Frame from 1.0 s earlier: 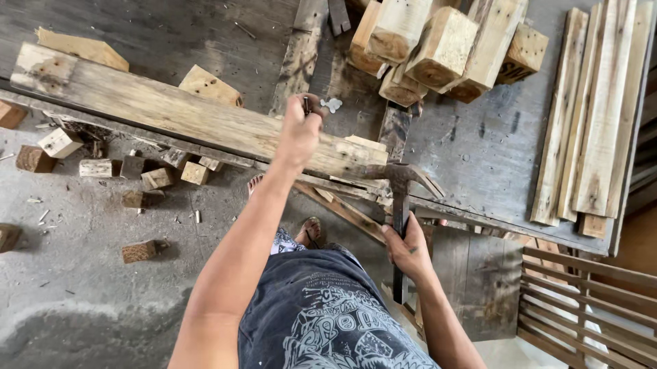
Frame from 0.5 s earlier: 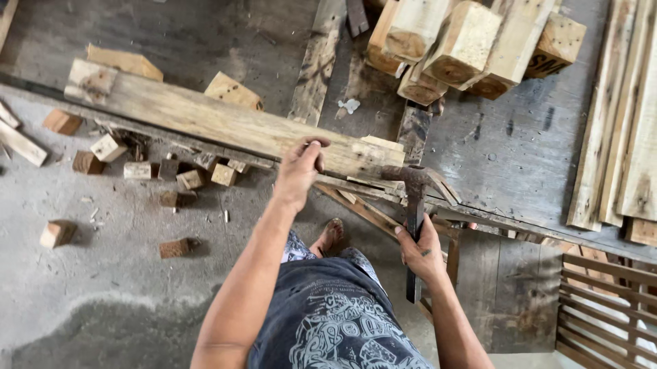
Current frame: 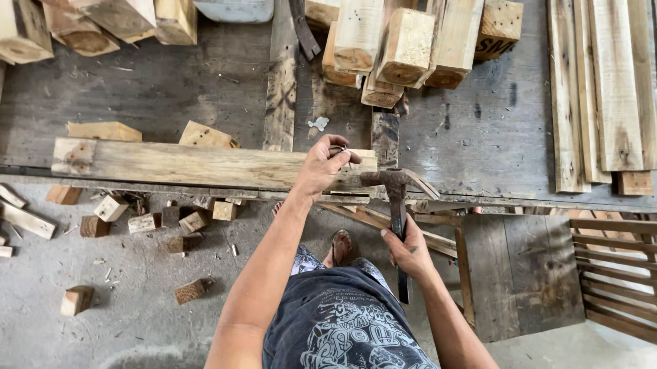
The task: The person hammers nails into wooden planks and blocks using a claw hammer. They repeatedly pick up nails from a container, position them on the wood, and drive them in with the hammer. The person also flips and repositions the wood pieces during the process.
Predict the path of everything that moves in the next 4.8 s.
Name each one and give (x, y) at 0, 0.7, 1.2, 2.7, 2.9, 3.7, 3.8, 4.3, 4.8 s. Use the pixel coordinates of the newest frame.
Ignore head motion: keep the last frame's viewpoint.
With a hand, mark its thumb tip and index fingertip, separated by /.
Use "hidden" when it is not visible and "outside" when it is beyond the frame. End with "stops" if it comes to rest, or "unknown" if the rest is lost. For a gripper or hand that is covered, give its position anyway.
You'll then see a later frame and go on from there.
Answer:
claw hammer: (397, 215) (402, 216) (421, 180) (440, 181) (474, 155) (430, 183) (506, 190) (416, 209) (305, 128)
small bunch of nails: (341, 153) (350, 160) (352, 167) hidden hidden hidden hidden hidden hidden
left hand: (348, 153)/(351, 145) (360, 158)/(355, 154) (361, 165)/(359, 161) (313, 141)/(312, 137) (311, 139)/(312, 134) (314, 138)/(314, 130) (319, 142)/(317, 136) (238, 161)/(243, 150) (93, 105)/(109, 112)
right hand: (383, 230)/(391, 228) (389, 234)/(395, 227) (409, 208)/(425, 203) (448, 180)/(456, 185) (446, 190)/(443, 164) (417, 203)/(424, 201) (449, 204)/(455, 204) (410, 214)/(425, 212) (301, 142)/(316, 108)

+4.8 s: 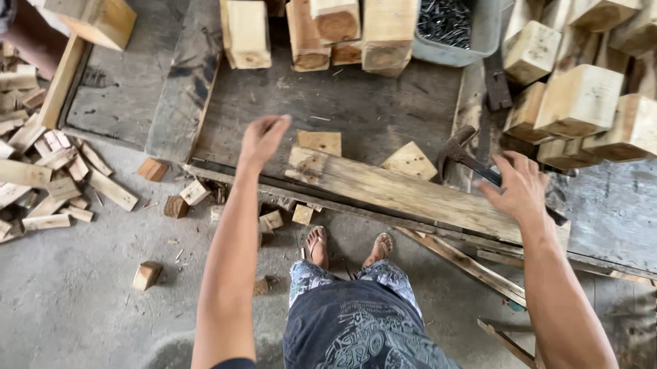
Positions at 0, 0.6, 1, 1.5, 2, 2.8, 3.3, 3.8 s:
claw hammer: (488, 175) (478, 164) stops
long weathered wooden plank: (423, 200) (422, 205) (411, 202) (382, 210) (362, 200) (360, 204) (379, 196) (391, 199)
angle-cut wooden block: (318, 142) (320, 162) (319, 157) (294, 161) (286, 167) (291, 165) stops
left hand: (288, 116)/(287, 121) (327, 153)/(326, 157) (327, 135)/(321, 153) (307, 185)/(297, 172) (311, 182)/(303, 168) (309, 191)/(303, 184) (272, 205)/(278, 206) (269, 212)/(272, 206)
right hand: (466, 184)/(486, 155) (418, 234)/(424, 186) (416, 232)/(427, 175) (343, 200)/(353, 146) (355, 188)/(350, 152) (356, 193)/(351, 156) (350, 195)/(346, 157) (341, 194)/(340, 157)

